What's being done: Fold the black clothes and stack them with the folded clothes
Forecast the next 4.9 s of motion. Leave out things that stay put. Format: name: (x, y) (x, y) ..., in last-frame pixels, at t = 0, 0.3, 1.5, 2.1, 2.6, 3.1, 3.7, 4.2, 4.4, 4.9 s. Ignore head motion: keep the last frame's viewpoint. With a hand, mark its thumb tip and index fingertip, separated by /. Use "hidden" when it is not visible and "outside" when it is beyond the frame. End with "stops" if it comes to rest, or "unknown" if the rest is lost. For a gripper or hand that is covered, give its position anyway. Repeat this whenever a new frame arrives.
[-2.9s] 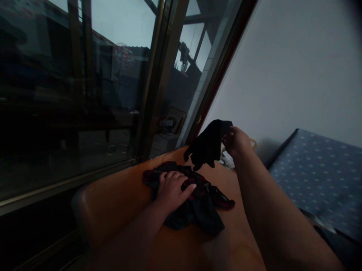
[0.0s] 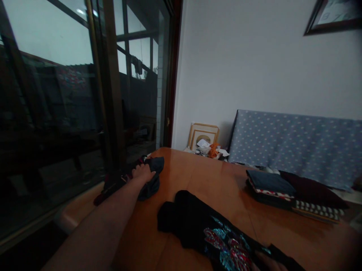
black shirt with sequin flower: (227, 246) (226, 245) outside outside outside outside outside outside outside outside
left hand: (155, 170)/(148, 167) (160, 175)/(153, 172) (174, 245)/(171, 226) (189, 268)/(193, 260) (202, 220)/(207, 211) (214, 220)/(214, 189) outside outside/(213, 253) (168, 232)/(172, 221) outside/(171, 235)

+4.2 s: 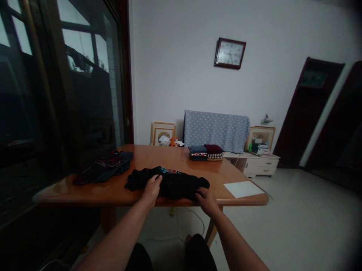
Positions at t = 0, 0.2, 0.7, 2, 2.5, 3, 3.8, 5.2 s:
black shirt with sequin flower: (170, 184) (166, 185) (166, 187) (160, 182) (176, 182) (177, 187) stops
left hand: (161, 176)/(162, 174) (139, 171)/(141, 170) (149, 188)/(141, 176) (172, 193)/(172, 181) (148, 192)/(147, 175) (144, 190)/(144, 182) (147, 188)/(146, 188) (148, 183)/(148, 184)
right hand: (197, 194)/(195, 191) (198, 193)/(195, 189) (197, 195)/(196, 191) (180, 185)/(179, 185) (207, 168)/(204, 167) (210, 181)/(217, 175) (181, 198)/(186, 186) (186, 195)/(188, 184)

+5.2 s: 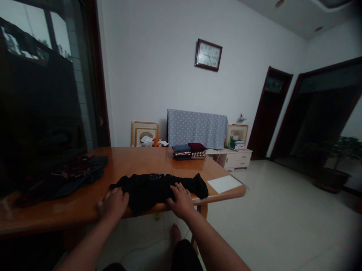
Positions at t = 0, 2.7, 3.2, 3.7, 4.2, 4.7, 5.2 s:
black shirt with sequin flower: (157, 191) hidden (168, 181) (167, 179) (166, 178) (161, 182) (162, 185)
right hand: (170, 200)/(172, 187) (192, 145)/(192, 145) (193, 145)/(193, 145) (192, 146)/(192, 145) (194, 141)/(195, 143) (192, 152)/(190, 154) (173, 171)/(174, 167)

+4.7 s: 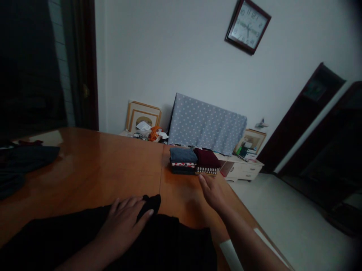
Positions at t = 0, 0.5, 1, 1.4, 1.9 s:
black shirt with sequin flower: (124, 241) (118, 262) (103, 270) outside outside
left hand: (151, 213)/(148, 204) (150, 212)/(147, 205) (148, 208)/(146, 206) (142, 206)/(144, 207) (114, 207)/(119, 204)
right hand: (201, 176)/(196, 175) (150, 238)/(159, 211) (148, 239)/(155, 218) (147, 240)/(154, 222) (148, 242)/(156, 228)

